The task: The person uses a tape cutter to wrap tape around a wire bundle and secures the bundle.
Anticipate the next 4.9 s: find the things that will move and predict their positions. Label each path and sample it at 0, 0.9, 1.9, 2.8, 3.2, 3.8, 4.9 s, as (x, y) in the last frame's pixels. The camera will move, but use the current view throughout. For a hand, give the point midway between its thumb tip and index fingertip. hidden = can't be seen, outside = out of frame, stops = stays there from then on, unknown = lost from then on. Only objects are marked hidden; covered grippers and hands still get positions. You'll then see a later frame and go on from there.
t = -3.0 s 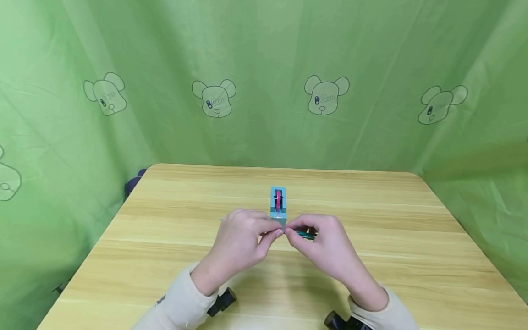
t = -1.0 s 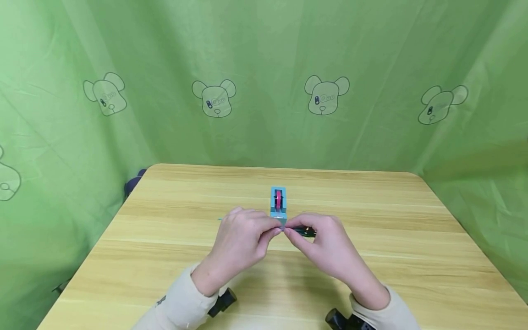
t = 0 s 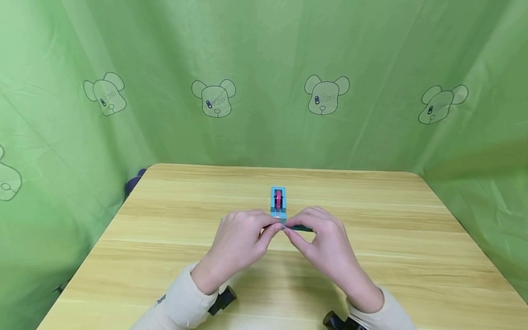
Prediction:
left hand: (294, 225) (295, 226) (296, 225) (294, 228) (294, 231) (291, 228) (286, 233)
right hand: (298, 227) (296, 226) (297, 228) (296, 229) (297, 231) (298, 232) (306, 236)

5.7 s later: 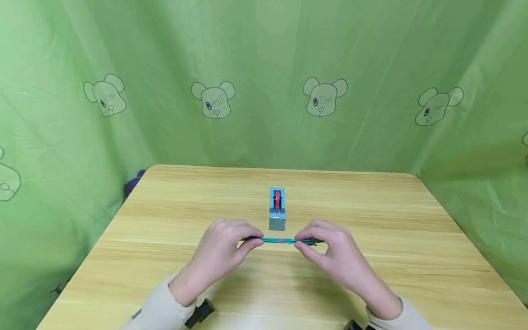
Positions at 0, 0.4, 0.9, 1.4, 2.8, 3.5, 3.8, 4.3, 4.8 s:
green wire bundle: (279, 241) (279, 246) (278, 253) (276, 263) (273, 286) (273, 292) stops
left hand: (277, 239) (275, 243) (272, 251) (270, 261) (269, 284) (267, 290) (266, 291) (267, 290) (271, 281)
right hand: (308, 242) (309, 249) (309, 256) (306, 264) (304, 286) (304, 293) (304, 294) (304, 290) (303, 282)

